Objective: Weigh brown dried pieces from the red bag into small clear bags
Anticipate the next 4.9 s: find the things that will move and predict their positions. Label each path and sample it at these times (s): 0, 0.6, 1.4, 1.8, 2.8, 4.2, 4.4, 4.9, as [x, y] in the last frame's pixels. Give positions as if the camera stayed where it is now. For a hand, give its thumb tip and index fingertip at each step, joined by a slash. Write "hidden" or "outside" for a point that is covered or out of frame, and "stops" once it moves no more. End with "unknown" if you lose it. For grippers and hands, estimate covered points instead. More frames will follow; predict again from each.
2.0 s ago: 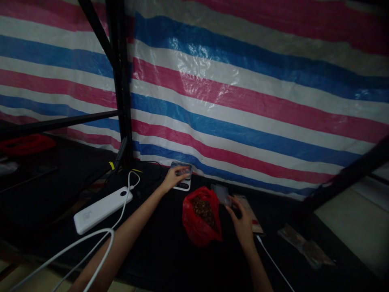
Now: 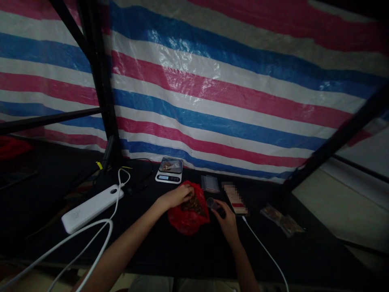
small clear plastic cup: [211, 204] [211, 203] [196, 199] [196, 197] [195, 193] [199, 182] [200, 193] [190, 190]
left hand: [191, 197]/[195, 198] [195, 191]/[198, 194] [181, 200]/[174, 188] [185, 183]/[185, 176] [178, 167]/[177, 159] [177, 166]/[179, 160] [177, 166]/[178, 158] [181, 204]/[174, 202]
right hand: [214, 209]/[214, 201] [213, 209]/[214, 201] [198, 202]/[194, 196] [198, 201]/[193, 196] [196, 197]/[196, 190] [201, 185]/[199, 177] [203, 197]/[199, 189] [198, 192]/[189, 188]

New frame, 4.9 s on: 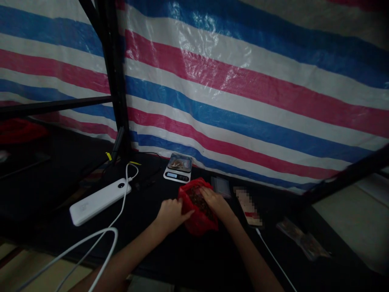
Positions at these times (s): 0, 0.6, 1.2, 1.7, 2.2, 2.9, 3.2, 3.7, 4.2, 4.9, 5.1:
red plastic bag of dried pieces: [198, 207] [199, 195] [203, 204] [206, 206] [206, 206] [206, 206] [206, 206] [206, 206] [206, 206] [209, 204] [207, 202]
small clear zip bag: [179, 163] [179, 163] [179, 163] [186, 163] [183, 163] [191, 185] [190, 188] [182, 166] [180, 163] stops
small clear plastic cup: [200, 193] [203, 195] [210, 190] [214, 188] [213, 187] [200, 179] [197, 181] [228, 198] [227, 216] stops
left hand: [190, 207]/[181, 204] [188, 182]/[191, 180] [193, 193]/[192, 192] [188, 171]/[189, 159] [187, 168]/[187, 160] [196, 191]/[196, 179] [195, 190]/[196, 183] [186, 172]/[187, 164] [177, 161]/[174, 148] [198, 215]/[205, 205] [193, 210]/[200, 199]
right hand: [209, 196]/[198, 190] [200, 198]/[196, 190] [212, 194]/[211, 185] [216, 192]/[216, 184] [215, 190]/[216, 183] [202, 180]/[199, 173] [202, 179]/[195, 177] [229, 205]/[230, 195] [226, 221]/[228, 212] [227, 221]/[232, 211] [226, 221]/[231, 212]

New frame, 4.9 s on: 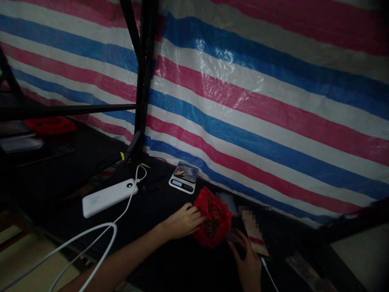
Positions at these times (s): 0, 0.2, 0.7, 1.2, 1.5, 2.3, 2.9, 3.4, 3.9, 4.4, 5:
red plastic bag of dried pieces: [211, 217] [210, 215] [209, 213] [201, 216] [203, 220] stops
small clear zip bag: [185, 172] [185, 172] [185, 172] [185, 172] [185, 172] [185, 172] [190, 171] [194, 193] [195, 200] [188, 168] [186, 172]
small clear plastic cup: [232, 236] [232, 236] [231, 228] [211, 210] [203, 222] [204, 213] [211, 210] [212, 195] [203, 202] [230, 219] [234, 217]
left hand: [200, 228]/[208, 218] [194, 222]/[203, 212] [192, 216]/[192, 217] [188, 224]/[185, 216] [189, 228]/[188, 221] [189, 220]/[192, 216] [189, 178]/[192, 168] [198, 198]/[200, 192] [200, 212]/[202, 205] [191, 172]/[191, 165] [169, 163]/[169, 159]
right hand: [229, 242]/[235, 231] [228, 242]/[234, 232] [229, 235]/[234, 224] [214, 215]/[207, 209] [209, 225]/[199, 215] [203, 221]/[202, 206] [210, 217]/[209, 204] [213, 203]/[212, 191] [212, 209]/[201, 199] [225, 217]/[228, 208] [227, 214]/[232, 205]

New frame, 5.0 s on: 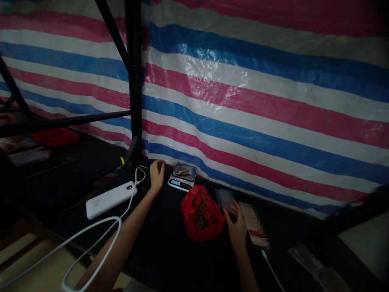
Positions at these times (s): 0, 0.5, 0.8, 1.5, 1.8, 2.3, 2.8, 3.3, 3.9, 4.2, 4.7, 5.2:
small clear zip bag: [184, 171] [184, 171] [184, 171] [187, 172] [190, 171] [187, 180] [197, 206] [201, 205] [201, 207] [198, 210] [197, 216] [195, 223]
left hand: [166, 164]/[166, 160] [165, 170]/[168, 170] [166, 170]/[169, 170] [184, 175]/[184, 167] [193, 173]/[195, 168] [184, 174]/[185, 176] [195, 193]/[197, 196] [197, 194]/[199, 197] [199, 196]/[200, 197] [199, 199]/[200, 199] [196, 208]/[196, 206] [196, 213]/[197, 214]
right hand: [225, 209]/[231, 200] [224, 210]/[229, 204] [224, 211]/[230, 203] [223, 215]/[227, 204] [224, 217]/[228, 209] [241, 214]/[245, 204] [207, 203]/[205, 203] [212, 204]/[209, 203] [211, 202]/[209, 203] [207, 205]/[204, 205] [204, 211]/[201, 208] [200, 212]/[197, 211]

